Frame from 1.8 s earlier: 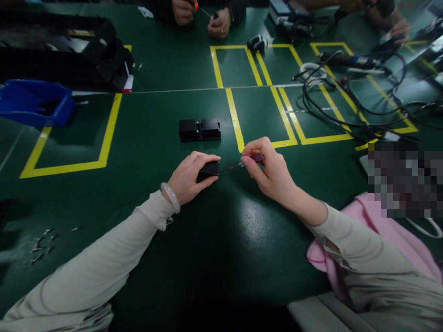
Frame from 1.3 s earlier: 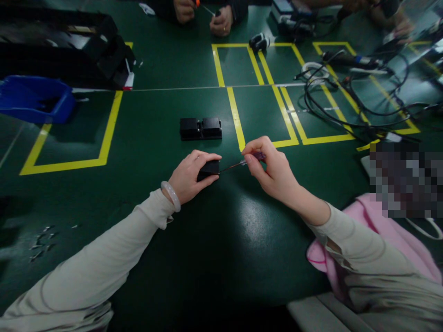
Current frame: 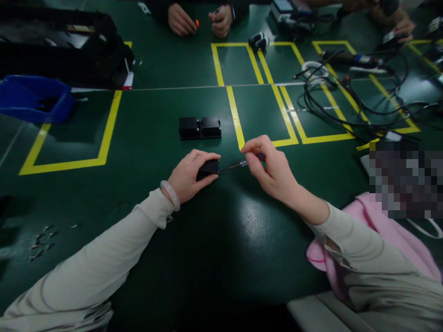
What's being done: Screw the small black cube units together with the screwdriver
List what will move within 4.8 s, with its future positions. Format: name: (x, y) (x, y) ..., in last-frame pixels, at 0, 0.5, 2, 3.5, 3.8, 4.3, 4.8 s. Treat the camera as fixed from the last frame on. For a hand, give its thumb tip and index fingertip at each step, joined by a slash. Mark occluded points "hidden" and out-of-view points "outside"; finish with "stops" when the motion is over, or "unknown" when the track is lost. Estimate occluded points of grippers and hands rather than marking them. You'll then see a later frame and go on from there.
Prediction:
purple-handled screwdriver: (244, 163) (243, 165) (243, 163) (242, 164) (241, 164) (238, 163) (223, 148)
right hand: (247, 156)/(243, 156) (242, 160)/(245, 165) (247, 158)/(243, 156) (244, 160)/(241, 157) (244, 161)/(241, 158) (236, 158)/(240, 161) (216, 148)/(218, 146)

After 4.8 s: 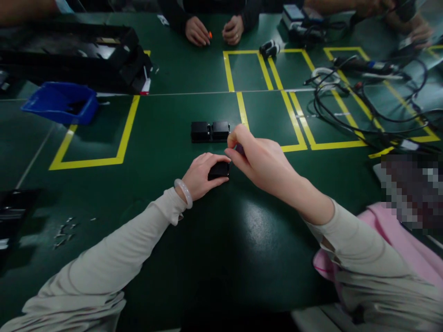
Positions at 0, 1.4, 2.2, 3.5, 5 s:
purple-handled screwdriver: (234, 152) (241, 160) stops
left hand: (229, 178)/(229, 162) (228, 179)/(230, 162) (228, 179)/(230, 161) (202, 137)/(205, 119) unknown
right hand: (227, 152)/(229, 149) (233, 154)/(236, 157) stops

